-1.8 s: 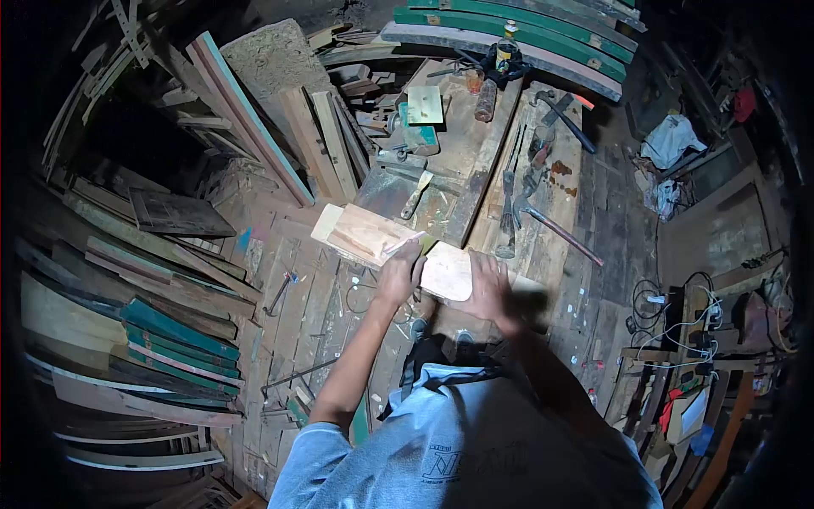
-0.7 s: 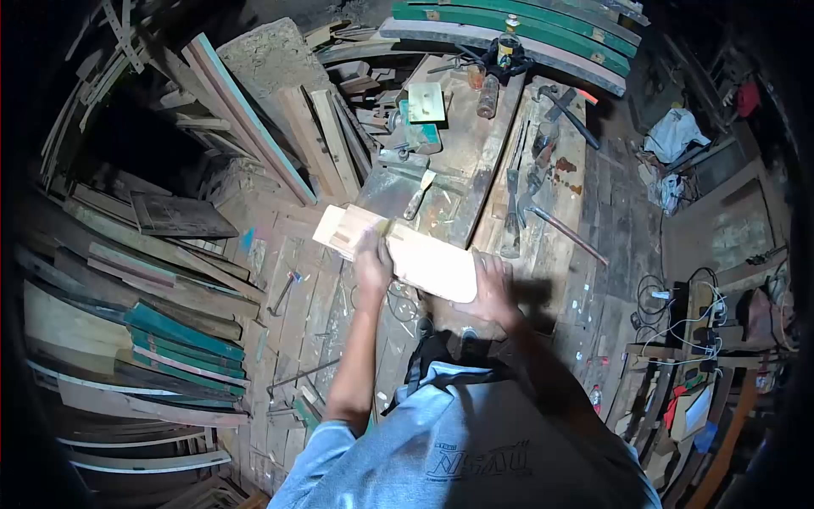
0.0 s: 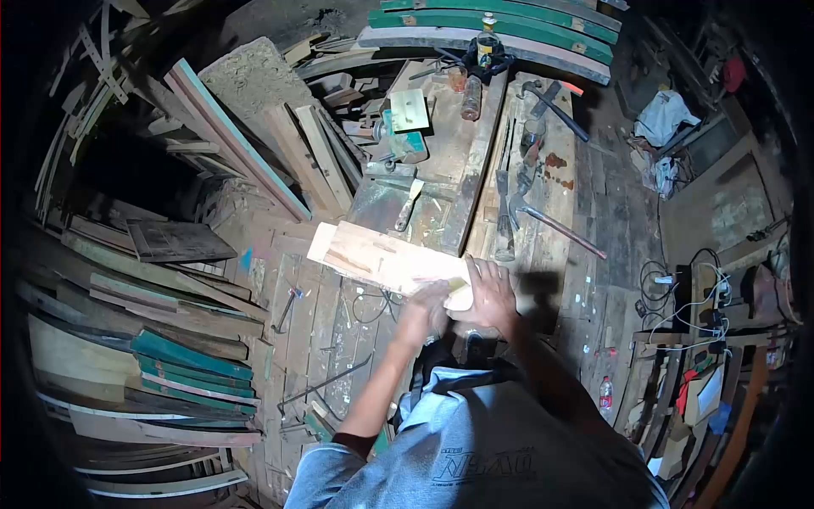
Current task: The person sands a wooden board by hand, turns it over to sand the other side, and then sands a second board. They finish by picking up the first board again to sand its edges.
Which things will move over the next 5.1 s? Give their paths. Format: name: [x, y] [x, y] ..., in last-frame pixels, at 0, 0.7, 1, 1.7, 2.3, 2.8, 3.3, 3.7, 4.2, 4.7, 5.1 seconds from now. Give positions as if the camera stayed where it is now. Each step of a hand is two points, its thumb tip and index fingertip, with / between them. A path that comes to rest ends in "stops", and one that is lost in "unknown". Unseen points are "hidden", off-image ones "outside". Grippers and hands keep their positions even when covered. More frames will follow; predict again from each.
folded yellow-green sandpaper: [446, 285] [357, 242] [442, 285] [401, 262] [361, 238] [385, 245] [357, 241] [431, 265] [422, 281] [437, 283] [446, 280]
left hand: [438, 298]/[441, 282] [362, 254]/[361, 245] [437, 300]/[440, 283] [400, 280]/[401, 263] [369, 248]/[368, 236] [389, 262]/[389, 247] [365, 254]/[365, 246] [430, 281]/[433, 271] [410, 293]/[411, 282] [436, 301]/[431, 283] [442, 302]/[447, 277]

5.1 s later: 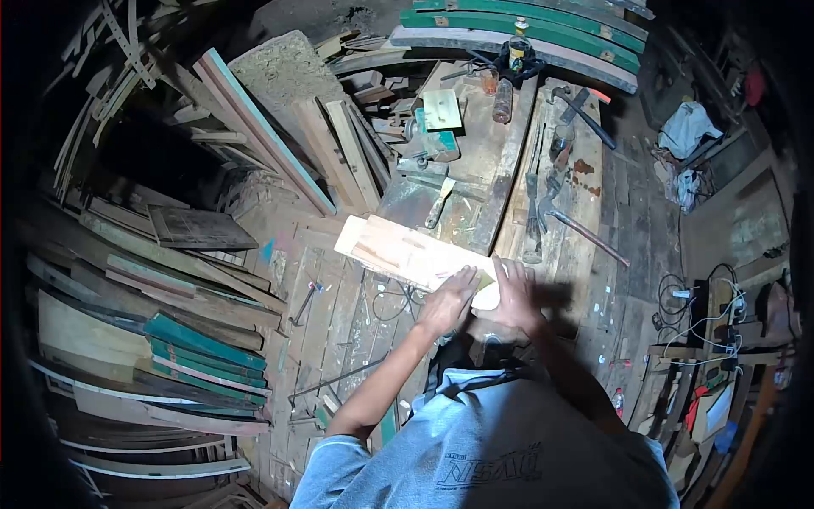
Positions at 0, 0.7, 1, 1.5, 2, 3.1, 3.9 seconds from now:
folded yellow-green sandpaper: [474, 279] [383, 246] [386, 240] [410, 241] [404, 249] [430, 262] [373, 231]
left hand: [468, 301]/[475, 276] [432, 271]/[427, 251] [401, 255]/[378, 231] [415, 253]/[407, 234] [406, 270]/[404, 244] [425, 283]/[435, 263] [376, 247]/[381, 226]

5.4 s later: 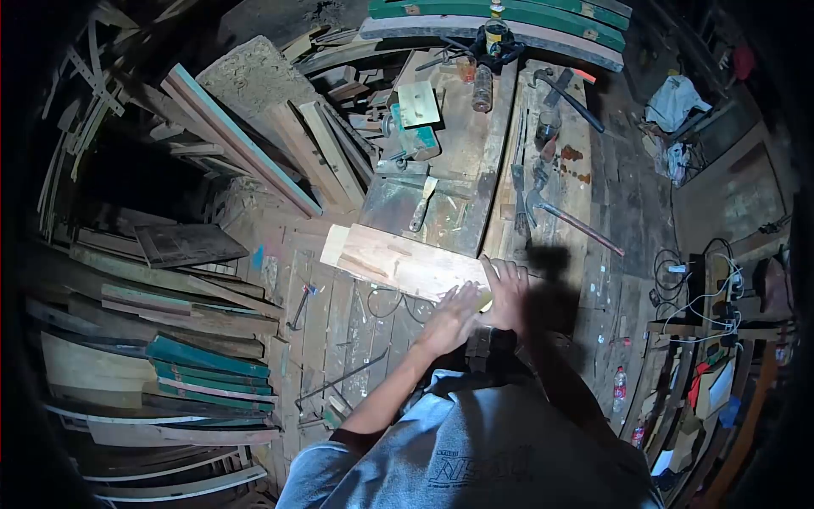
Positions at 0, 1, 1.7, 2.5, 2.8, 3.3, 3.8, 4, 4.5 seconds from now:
folded yellow-green sandpaper: [474, 296] [466, 287] [399, 256] [427, 274] [341, 244] [345, 229] [360, 252] [379, 246] [338, 238]
left hand: [473, 318]/[480, 293] [481, 299]/[480, 286] [406, 265]/[405, 255] [431, 287]/[433, 275] [344, 249]/[343, 239] [351, 237]/[353, 227] [368, 270]/[367, 254] [390, 267]/[390, 257] [351, 254]/[354, 241]
right hand: [470, 312]/[486, 257] [473, 309]/[487, 256] [469, 311]/[483, 260] [472, 320]/[468, 277] [435, 314]/[426, 270] [414, 298]/[408, 250] [400, 268]/[402, 234] [417, 213]/[435, 202] [402, 207]/[415, 202]

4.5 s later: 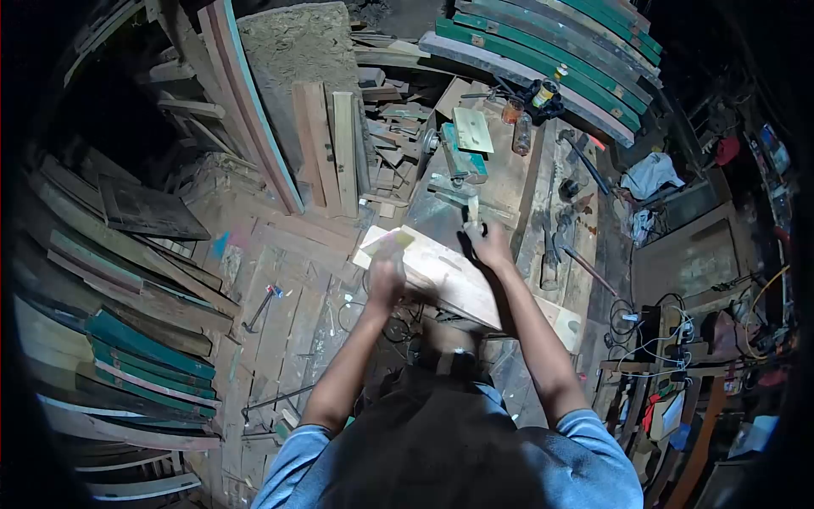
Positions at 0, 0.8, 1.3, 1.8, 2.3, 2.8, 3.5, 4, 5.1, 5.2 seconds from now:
folded yellow-green sandpaper: [394, 241] [417, 258] [419, 259] [417, 257] [423, 270] [424, 266] stops
putty knife: [474, 220] [466, 262] [458, 271] [473, 275] [474, 272] [465, 271] [469, 275] [470, 276] [467, 260] [467, 258]
left hand: [407, 260]/[411, 248] [444, 297]/[413, 242] [443, 310]/[416, 243] [438, 307]/[419, 244] [453, 315]/[419, 255] [442, 290]/[421, 249] [452, 293]/[420, 246] [451, 297]/[424, 248] [454, 305]/[431, 262] [455, 305]/[433, 262]
right hand: [466, 224]/[474, 222] [474, 276]/[473, 275] [468, 285]/[463, 279] [465, 279]/[464, 272] [477, 281]/[466, 271] [474, 272]/[473, 274] [471, 278]/[470, 274] [475, 280]/[477, 281] [481, 274]/[485, 273] [487, 270]/[491, 267]

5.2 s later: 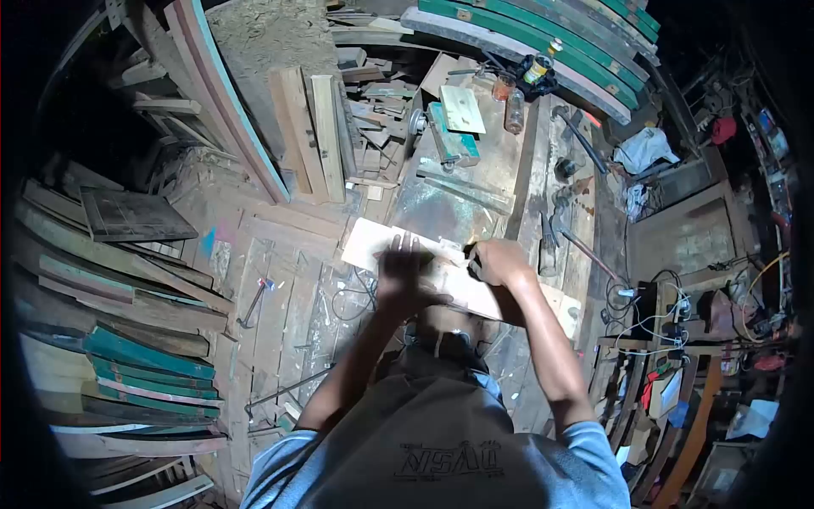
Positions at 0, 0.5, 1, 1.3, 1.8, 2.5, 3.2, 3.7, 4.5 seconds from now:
putty knife: [462, 249] [467, 247] [456, 251] [462, 242] [457, 252] [463, 260] [464, 242] [454, 269] [462, 251]
right hand: [484, 262]/[487, 258] [482, 251]/[487, 250] [470, 259]/[473, 257] [480, 244]/[485, 238] [477, 263]/[477, 258] [481, 272]/[481, 270] [472, 252]/[471, 242] [464, 283]/[459, 274] [470, 257]/[467, 251]

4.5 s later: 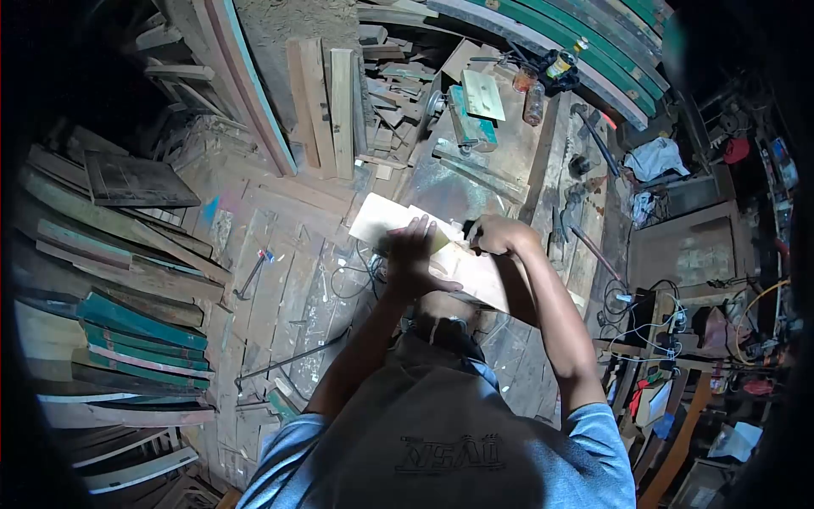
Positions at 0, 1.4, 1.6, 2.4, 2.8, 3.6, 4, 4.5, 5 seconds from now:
putty knife: [473, 235] [481, 243] [480, 241] [463, 232] [465, 236] [462, 236] [467, 238] [470, 274] [452, 290]
left hand: [460, 287]/[433, 225] [457, 284]/[442, 232] [458, 287]/[435, 227] [457, 280]/[430, 226] [458, 279]/[431, 225] [460, 284]/[431, 224] [460, 287]/[434, 224] [427, 239]/[433, 228] [437, 242]/[434, 213]
right hand: [481, 243]/[478, 236] [487, 246]/[484, 244] [490, 248]/[490, 248] [468, 219]/[473, 226] [475, 231]/[476, 233] [475, 235]/[479, 236] [472, 240]/[477, 235] [477, 286]/[474, 268] [454, 302]/[454, 286]

